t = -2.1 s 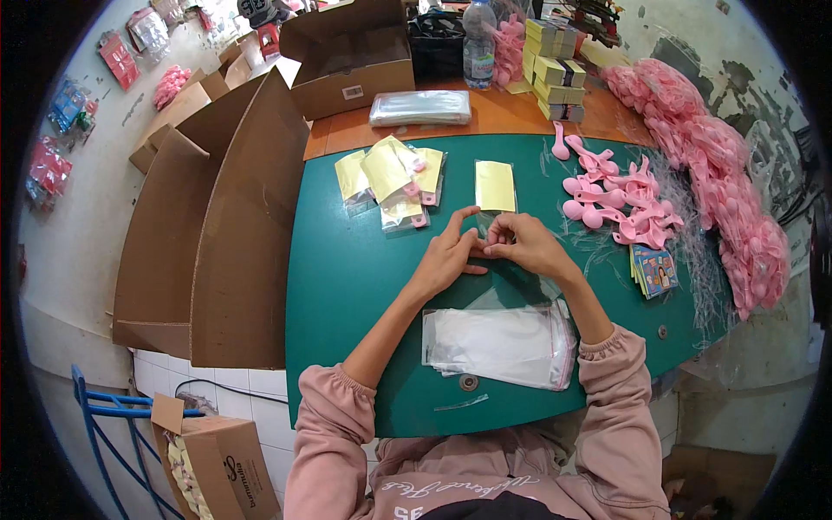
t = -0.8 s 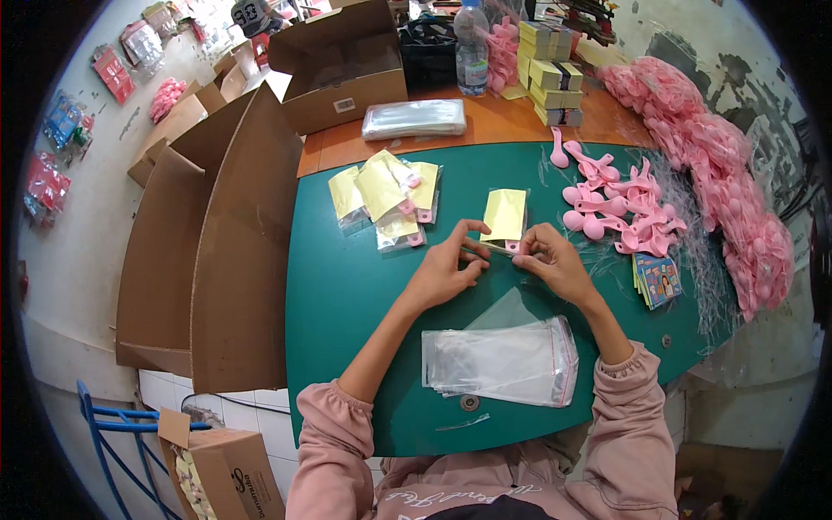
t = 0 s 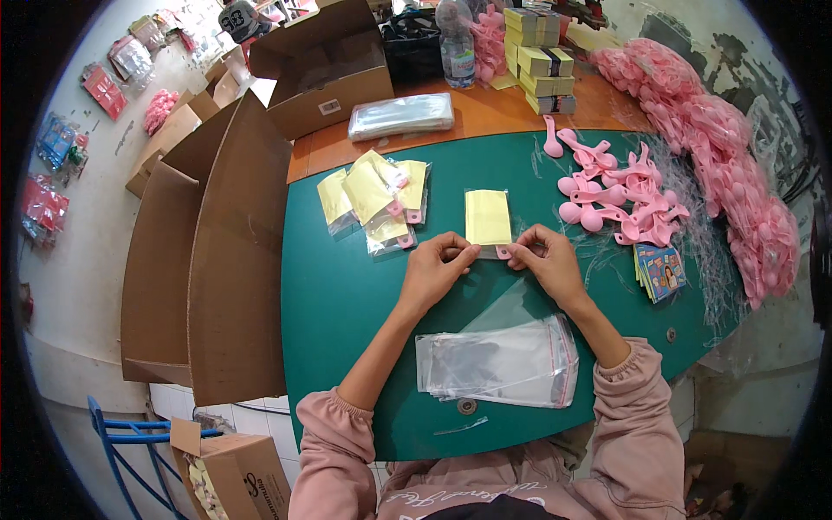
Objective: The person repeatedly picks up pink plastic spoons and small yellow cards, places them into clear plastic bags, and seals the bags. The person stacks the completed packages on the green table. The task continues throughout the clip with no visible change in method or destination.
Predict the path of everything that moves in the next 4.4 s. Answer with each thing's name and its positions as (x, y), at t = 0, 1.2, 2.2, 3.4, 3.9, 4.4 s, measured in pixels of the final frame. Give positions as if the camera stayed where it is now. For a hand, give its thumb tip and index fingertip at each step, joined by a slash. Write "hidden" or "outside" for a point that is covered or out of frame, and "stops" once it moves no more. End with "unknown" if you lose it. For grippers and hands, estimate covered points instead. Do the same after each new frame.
clear packet with yellow card and pink spoon: (489, 224) (359, 179) (321, 210) stops
clear plastic bag: (502, 313) (502, 313) (492, 291) (485, 279) (484, 283) (483, 298)
pink plastic spoon: hidden hidden (541, 217) (463, 297) (465, 299) (466, 310)
yellow-backed picture card: (664, 272) (664, 272) (664, 272) hidden (672, 260) (549, 260)
left hand: (476, 250)/(470, 252) (383, 210)/(370, 191) (501, 258)/(494, 247) (486, 228)/(510, 246) (492, 228)/(515, 241) (509, 249)/(523, 265)
right hand: (510, 247)/(516, 247) (658, 155)/(661, 139) (573, 196)/(560, 191) (616, 225)/(597, 216) (688, 246)/(694, 243) (573, 237)/(573, 227)

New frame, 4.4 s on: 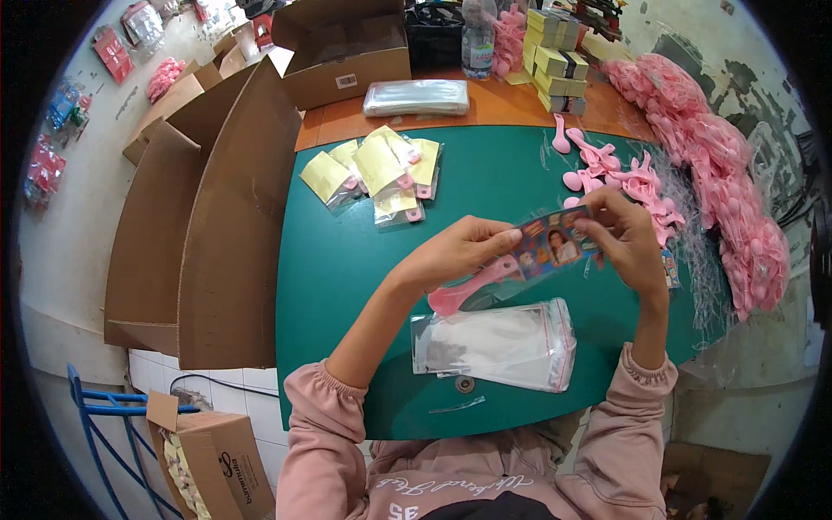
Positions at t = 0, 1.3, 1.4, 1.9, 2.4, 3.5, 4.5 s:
clear plastic bag: (501, 264) (514, 216) (514, 218) (513, 219) (520, 217) (505, 211) (466, 181)
pink plastic spoon: (471, 286) hidden hidden hidden (528, 236) (518, 240) (486, 207)
yellow-backed picture card: (555, 243) (515, 193) (515, 197) (513, 203) (519, 203) (504, 204) (465, 175)
left hand: (519, 228)/(528, 247) (488, 236)/(480, 211) (490, 243)/(483, 216) (495, 250)/(483, 212) (499, 245)/(497, 223) (487, 249)/(480, 243) (457, 212)/(449, 179)
right hand: (579, 222)/(580, 213) (513, 260)/(512, 241) (510, 269)/(512, 254) (503, 278)/(507, 269) (626, 188)/(629, 179) (524, 246)/(528, 248) (524, 242)/(524, 223)

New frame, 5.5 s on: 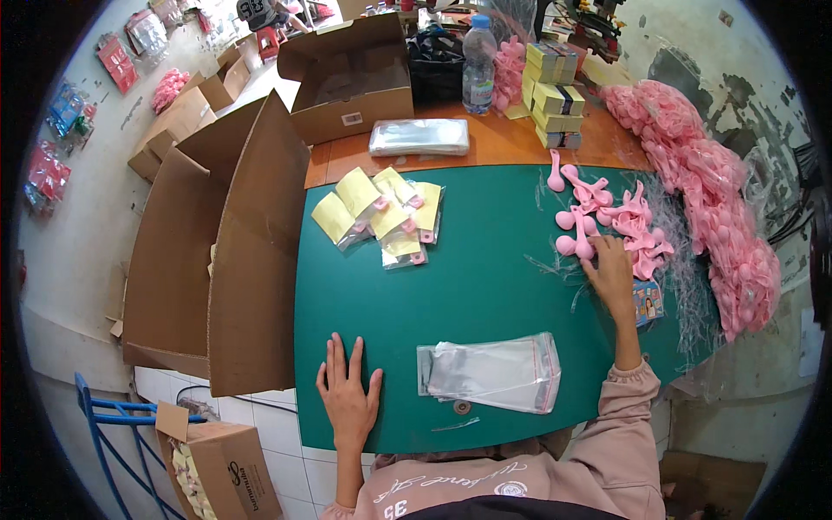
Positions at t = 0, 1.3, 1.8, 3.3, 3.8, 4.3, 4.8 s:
clear plastic bag: (491, 372) (499, 371) (480, 358) (481, 362) (481, 354) (485, 360) (489, 364)
pink plastic spoon: (581, 234) (572, 333) (558, 340) (458, 379) stops
yellow-backed picture card: (647, 302) (647, 302) (647, 302) (647, 302) (653, 297) (551, 330) (559, 332)
left hand: (376, 372)/(356, 343) (495, 343)/(494, 336) (493, 335)/(489, 316) (495, 333)/(504, 342) (493, 321)/(507, 333) (502, 328)/(508, 338) (506, 333)/(513, 339)
right hand: (586, 261)/(592, 239) (587, 351)/(590, 335) (582, 353)/(589, 344) (540, 378)/(524, 346) (667, 289)/(680, 290) (575, 322)/(583, 312) (583, 319)/(590, 314)

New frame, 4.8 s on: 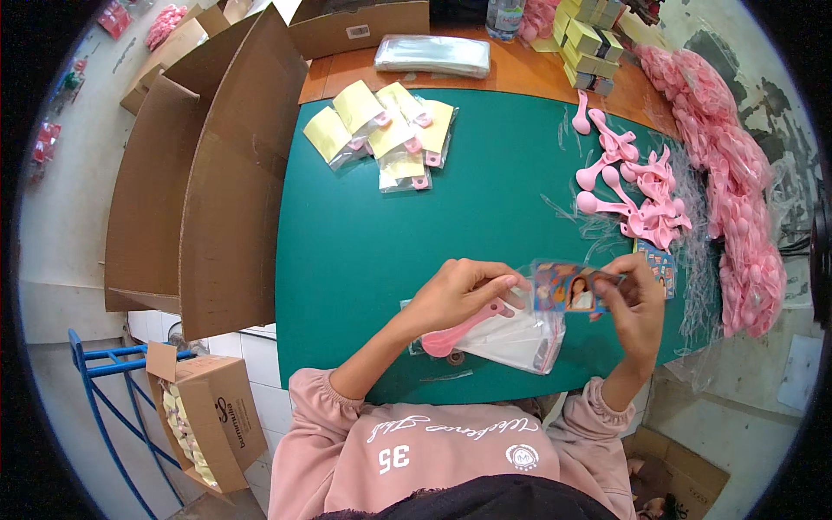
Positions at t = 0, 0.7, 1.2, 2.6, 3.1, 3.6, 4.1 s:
clear plastic bag: (491, 312) (492, 325) (502, 310) (521, 284) (494, 212) (493, 217) (490, 220)
pink plastic spoon: (462, 326) (458, 345) (488, 323) (516, 299) (507, 237) (502, 243) (498, 249)
yellow-backed picture card: (575, 289) (498, 330) (505, 304) (525, 279) (492, 196) (491, 203) (490, 208)
left hand: (515, 280)/(520, 287) (525, 308)/(536, 269) (505, 309)/(512, 275) (480, 296)/(488, 257) (478, 246)/(472, 218) (472, 262)/(456, 216) (475, 263)/(462, 216)
right hand: (601, 279)/(610, 275) (543, 316)/(544, 305) (543, 310)/(540, 300) (551, 291)/(554, 284) (510, 272)/(512, 234) (492, 291)/(495, 275) (488, 307)/(490, 295)

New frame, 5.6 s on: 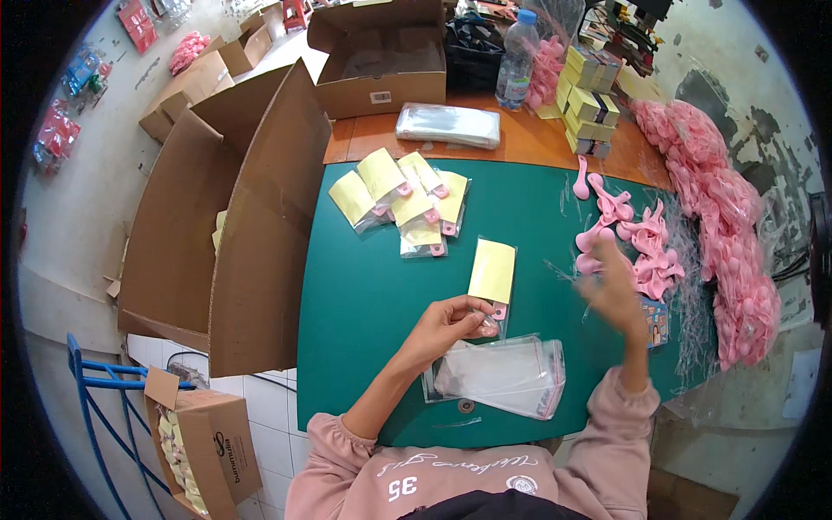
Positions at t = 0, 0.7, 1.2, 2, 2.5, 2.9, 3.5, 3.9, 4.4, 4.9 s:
clear plastic bag: (491, 285) (496, 282) (488, 277) (416, 213) (395, 214) stops
pink plastic spoon: (499, 309) (512, 307) (508, 303) (435, 243) (413, 240) stops
yellow-backed picture card: (491, 270) (496, 274) (487, 270) (415, 205) (395, 208) stops
clear plastic bag: (494, 369) (494, 369) (494, 369) (494, 369) (498, 366) (499, 354) (506, 341) (498, 348) (503, 345) (508, 328)
pink plastic spoon: (591, 265) (591, 265) (591, 265) (599, 265) (643, 250) (557, 325) (555, 313) (549, 315) (536, 327) (473, 349)
left hand: (484, 316)/(492, 313) (481, 325)/(480, 317) (480, 316)/(471, 315) (413, 255)/(408, 230) (511, 339)/(513, 324) (501, 324)/(503, 310) (504, 324)/(508, 308) (505, 329)/(510, 311) (515, 327)/(522, 319) (506, 300)/(521, 306)
right hand: (583, 278)/(586, 251) (521, 322)/(524, 315) (514, 305)/(518, 306) (607, 268)/(604, 256) (635, 264)/(633, 247) (578, 318)/(584, 304) (588, 302)/(600, 292) (583, 301)/(594, 296) (564, 310)/(571, 303) (659, 296)/(662, 288)

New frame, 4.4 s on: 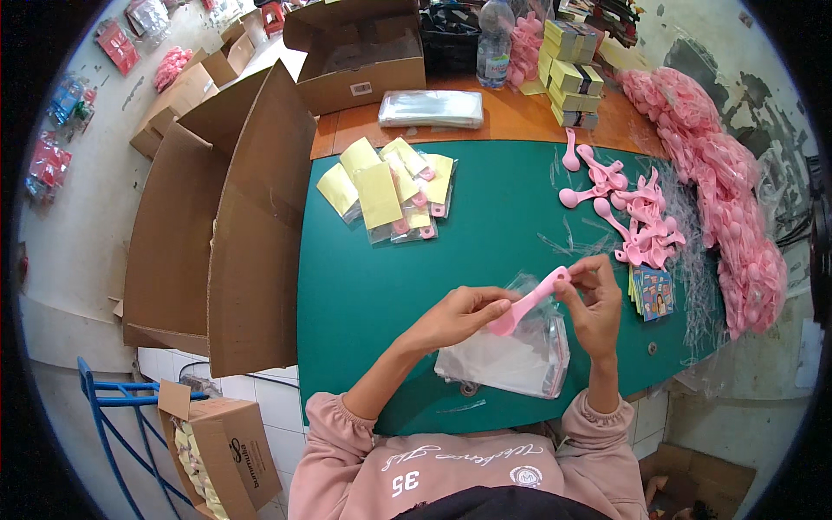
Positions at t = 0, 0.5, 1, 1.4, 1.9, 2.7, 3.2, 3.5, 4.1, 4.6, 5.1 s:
clear plastic bag: (497, 322) (498, 304) (498, 311) (496, 312) (496, 324) (492, 329) (491, 327) (493, 324) (493, 325) (502, 325) (512, 303)
pink plastic spoon: (529, 302) (466, 329) (467, 333) (467, 333) (475, 341) (474, 343) (473, 340) (473, 339) (473, 340) (482, 347) (509, 314)
yellow-backed picture card: (657, 294) (657, 294) (653, 286) (659, 291) (582, 294) (552, 321) (561, 300) (555, 307) (550, 315) (524, 330) (532, 299)
left hand: (510, 304)/(517, 296) (497, 277)/(514, 283) (502, 283)/(519, 286) (503, 284)/(519, 288) (519, 300)/(531, 304) (516, 300)/(527, 303) (514, 296)/(525, 299) (513, 296)/(520, 301) (515, 302)/(520, 304) (521, 322)/(526, 281) (480, 317)/(492, 268)
right hand: (557, 283)/(564, 275) (658, 264)/(661, 256) (668, 267)/(681, 258) (672, 282)/(681, 273) (612, 275)/(621, 268) (575, 294)/(579, 286) (591, 276)/(597, 271) (576, 288)/(580, 281) (567, 294)/(571, 286) (554, 319)/(541, 303) (564, 305)/(567, 299)

